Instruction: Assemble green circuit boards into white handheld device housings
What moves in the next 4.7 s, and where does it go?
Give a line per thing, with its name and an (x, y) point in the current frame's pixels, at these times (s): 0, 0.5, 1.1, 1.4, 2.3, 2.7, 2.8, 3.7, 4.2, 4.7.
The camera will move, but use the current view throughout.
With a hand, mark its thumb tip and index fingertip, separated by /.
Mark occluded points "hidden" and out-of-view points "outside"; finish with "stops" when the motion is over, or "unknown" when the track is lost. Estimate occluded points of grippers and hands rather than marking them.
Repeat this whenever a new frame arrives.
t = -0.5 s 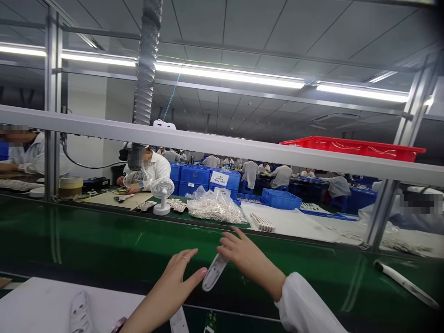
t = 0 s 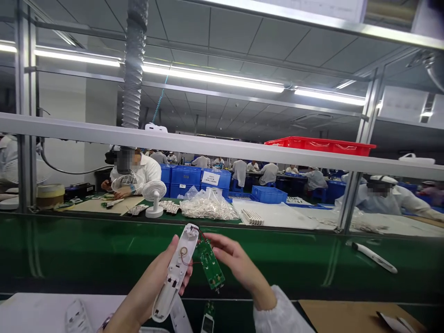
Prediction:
white open housing shell: (176, 272) (187, 256) (192, 261) (180, 275) (171, 273) (172, 275) (172, 274) (173, 282) (169, 278) (181, 269)
green circuit board with display: (210, 263) (206, 256) (206, 258) (189, 279) (199, 260) (189, 271) (187, 272) (179, 291) (178, 284) (187, 275)
left hand: (182, 235)/(194, 264) (189, 237)/(191, 232) (191, 240)/(193, 234) (182, 232)/(196, 241) (182, 235)/(171, 222) (180, 237)/(171, 224) (181, 238)/(172, 224) (188, 245)/(186, 240) (182, 242)/(185, 235) (186, 241)/(184, 224)
right hand: (215, 245)/(206, 231) (205, 257)/(203, 232) (205, 256)/(209, 233) (184, 291)/(187, 256) (200, 259)/(192, 242) (185, 276)/(188, 245) (183, 282)/(188, 245) (173, 305)/(181, 263) (173, 300)/(180, 259) (185, 279)/(186, 252)

